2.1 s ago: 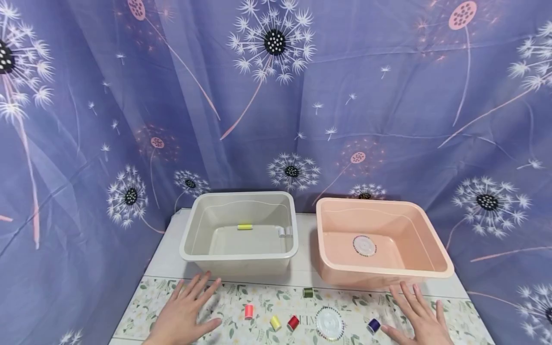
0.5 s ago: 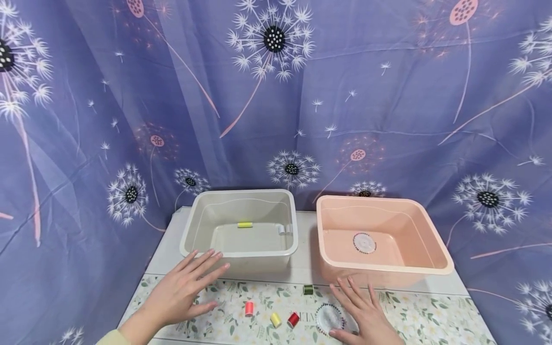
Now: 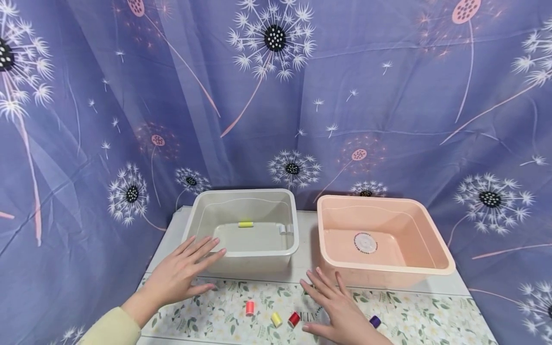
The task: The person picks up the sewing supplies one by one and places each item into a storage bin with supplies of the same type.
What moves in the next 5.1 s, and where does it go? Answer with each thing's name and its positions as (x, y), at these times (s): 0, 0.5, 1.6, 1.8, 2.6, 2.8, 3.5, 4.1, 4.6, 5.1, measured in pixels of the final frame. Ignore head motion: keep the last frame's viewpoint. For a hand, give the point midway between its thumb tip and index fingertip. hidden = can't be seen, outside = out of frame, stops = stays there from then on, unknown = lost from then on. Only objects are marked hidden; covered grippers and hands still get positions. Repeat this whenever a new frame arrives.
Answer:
left hand: (223, 269) (220, 263) (219, 257) stops
right hand: (303, 303) (281, 300) (268, 298) (266, 299) (256, 307) (254, 307) (251, 305) (248, 307) (249, 306) (256, 304)

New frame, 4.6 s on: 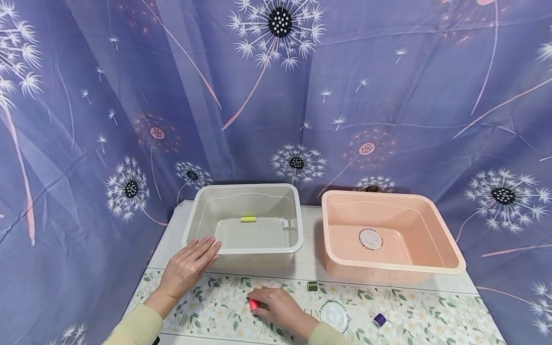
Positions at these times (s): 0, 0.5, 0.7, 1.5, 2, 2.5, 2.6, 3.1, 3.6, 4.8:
neon pink thread spool: (254, 304) (260, 302) (262, 301) (263, 294) (266, 268) (264, 241) (264, 238) (262, 223) (258, 213) (261, 207)
right hand: (251, 304) (259, 302) (261, 301) (260, 295) (264, 268) (264, 242) (262, 238) (261, 224) (257, 214) (264, 211)

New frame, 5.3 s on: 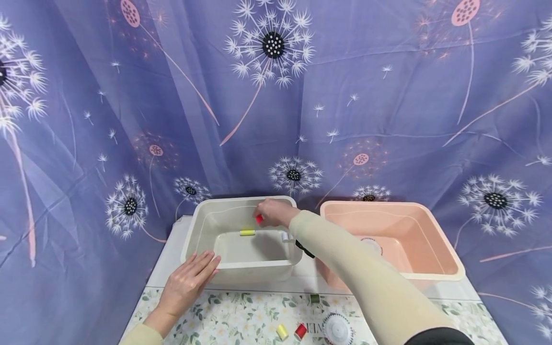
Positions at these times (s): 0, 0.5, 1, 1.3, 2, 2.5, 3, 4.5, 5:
neon pink thread spool: (260, 219) (257, 222) (270, 242) stops
right hand: (264, 224) (264, 226) (259, 225) (260, 224) (266, 221) (271, 227) (279, 249) (291, 321) (292, 327)

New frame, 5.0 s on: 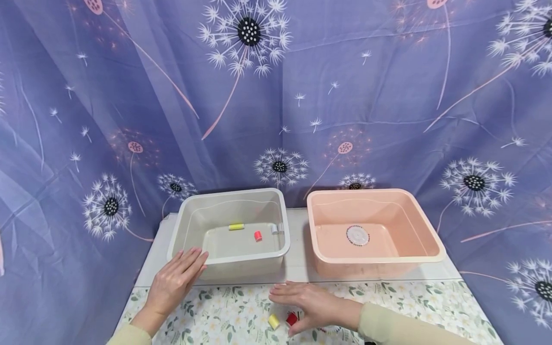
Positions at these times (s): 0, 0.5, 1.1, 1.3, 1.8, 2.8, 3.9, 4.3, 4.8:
pale yellow thread spool: (273, 321) (273, 321) (273, 321) (273, 321) (273, 321) (272, 320) (270, 315) (268, 311) (264, 304)

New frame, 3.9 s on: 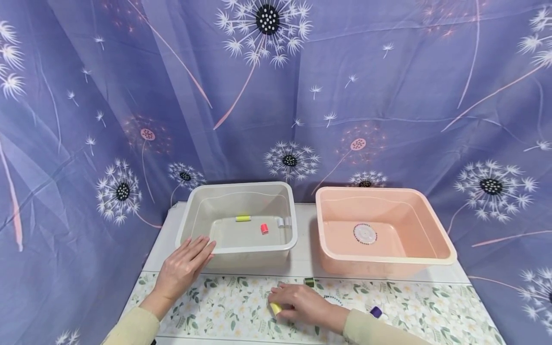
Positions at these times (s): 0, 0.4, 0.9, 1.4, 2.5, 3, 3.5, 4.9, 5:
pale yellow thread spool: (275, 308) (274, 304) (270, 297) (270, 288) (269, 253) (266, 238) (263, 226) (248, 208) (247, 208)
right hand: (274, 309) (272, 304) (269, 297) (268, 288) (269, 254) (265, 239) (262, 227) (248, 210) (247, 210)

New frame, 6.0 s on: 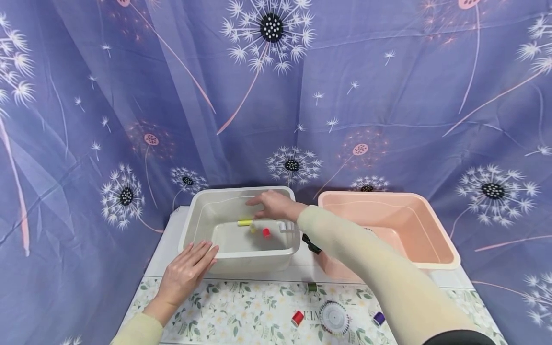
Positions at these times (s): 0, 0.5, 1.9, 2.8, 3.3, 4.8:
right hand: (253, 212) (259, 211) (286, 247) (294, 269) (297, 275) (302, 298)

